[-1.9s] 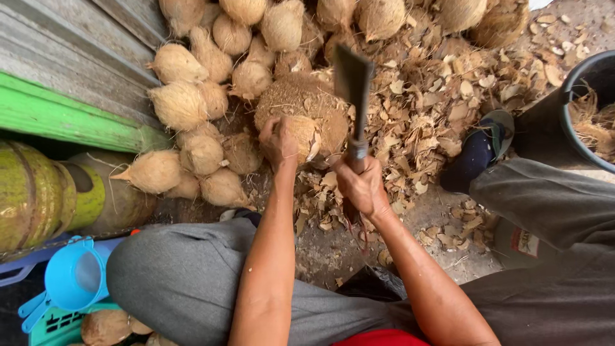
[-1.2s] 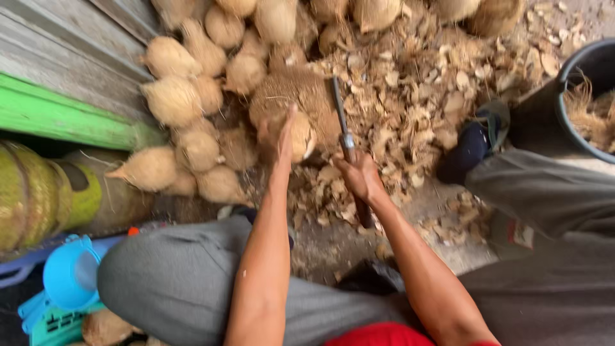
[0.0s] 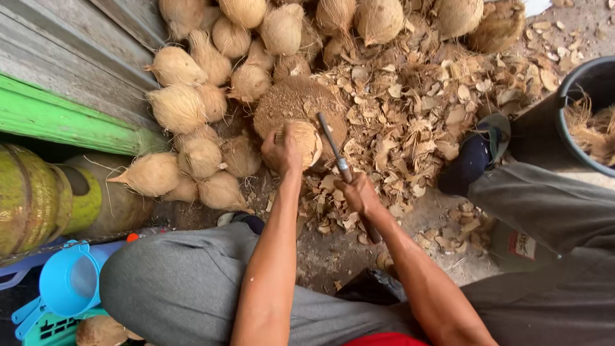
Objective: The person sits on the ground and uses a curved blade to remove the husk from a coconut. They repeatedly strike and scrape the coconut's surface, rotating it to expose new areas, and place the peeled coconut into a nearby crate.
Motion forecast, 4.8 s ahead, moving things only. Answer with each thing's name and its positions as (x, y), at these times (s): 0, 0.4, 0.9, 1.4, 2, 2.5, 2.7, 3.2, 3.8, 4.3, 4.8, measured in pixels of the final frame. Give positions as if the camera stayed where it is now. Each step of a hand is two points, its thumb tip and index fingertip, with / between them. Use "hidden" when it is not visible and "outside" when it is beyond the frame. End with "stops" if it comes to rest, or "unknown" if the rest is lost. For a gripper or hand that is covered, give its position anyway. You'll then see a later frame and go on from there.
cleaver with wooden handle: (344, 169) (347, 175) (338, 168) (338, 165) (348, 169) (355, 153) (342, 171) (342, 159) (347, 160) (342, 161) (341, 182)
partly shelled coconut: (297, 144) (299, 146) (296, 138) (295, 150) (300, 147) (296, 154) (296, 159) (294, 152) (292, 150) (294, 154) (292, 159)
left hand: (285, 123)/(288, 136) (291, 132)/(289, 132) (289, 116)/(286, 126) (286, 130)/(291, 133) (283, 126)/(285, 124) (280, 134)/(289, 144) (282, 131)/(289, 143) (280, 137)/(287, 151) (291, 134)/(283, 130) (290, 135)/(288, 136) (292, 135)/(264, 146)
right hand: (333, 181)/(338, 193) (340, 193)/(343, 200) (328, 187)/(334, 198) (329, 183)/(339, 194) (336, 180)/(344, 182) (339, 172)/(349, 189) (330, 185)/(343, 200) (333, 177)/(340, 192) (335, 180)/(346, 190) (330, 178)/(345, 193) (332, 191)/(344, 200)

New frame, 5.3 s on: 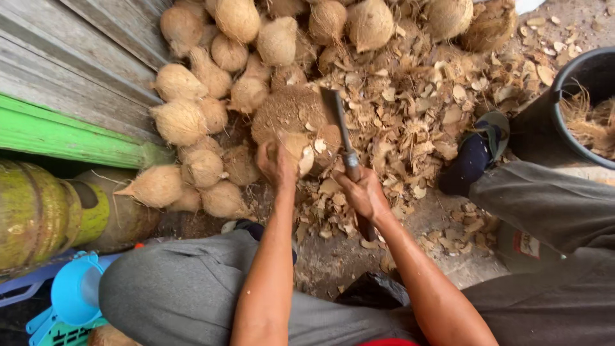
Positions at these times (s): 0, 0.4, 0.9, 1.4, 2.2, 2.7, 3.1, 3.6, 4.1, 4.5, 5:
cleaver with wooden handle: (351, 159) (349, 147) (329, 168) (342, 161) (353, 146) (335, 170) (344, 162) (339, 168) (347, 158) (340, 173) (352, 153)
partly shelled coconut: (290, 156) (292, 145) (289, 144) (290, 142) (294, 144) (295, 146) (286, 151) (299, 149) (298, 144) (296, 154) (298, 143)
left hand: (281, 133)/(280, 138) (275, 129)/(283, 139) (280, 129)/(285, 134) (274, 121)/(277, 130) (284, 127)/(285, 130) (287, 123)/(289, 128) (269, 131)/(271, 135) (293, 126)/(284, 127) (290, 131)/(279, 134) (287, 124)/(285, 127) (288, 124)/(291, 132)
right hand: (340, 176)/(347, 186) (329, 172)/(338, 188) (322, 175)/(332, 188) (332, 174)/(340, 188) (333, 172)/(341, 188) (331, 184)/(336, 192) (333, 180)/(343, 192) (329, 182)/(343, 193) (335, 177)/(349, 193) (330, 188)/(336, 197) (334, 176)/(344, 191)

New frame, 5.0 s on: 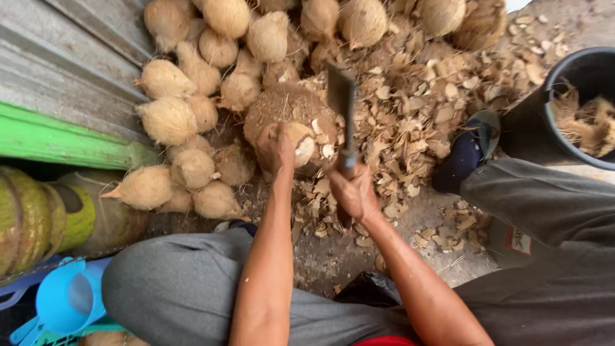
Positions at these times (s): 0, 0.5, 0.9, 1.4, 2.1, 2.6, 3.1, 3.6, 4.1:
cleaver with wooden handle: (347, 154) (337, 168) (342, 181) (345, 177) (366, 149) (337, 171) (339, 180) (341, 167) (353, 149)
left hand: (282, 126)/(285, 135) (286, 127)/(283, 135) (281, 136)/(274, 143) (289, 126)/(288, 134) (291, 127)/(289, 137) (297, 125)/(292, 132) (292, 124)/(285, 128) (296, 125)/(285, 124) (284, 120)/(284, 129)
right hand: (330, 177)/(340, 192) (329, 176)/(340, 190) (329, 189)/(337, 189) (332, 187)/(343, 198) (344, 172)/(347, 182) (327, 179)/(336, 194) (329, 185)/(339, 197) (328, 179)/(340, 190) (338, 169)/(352, 184)

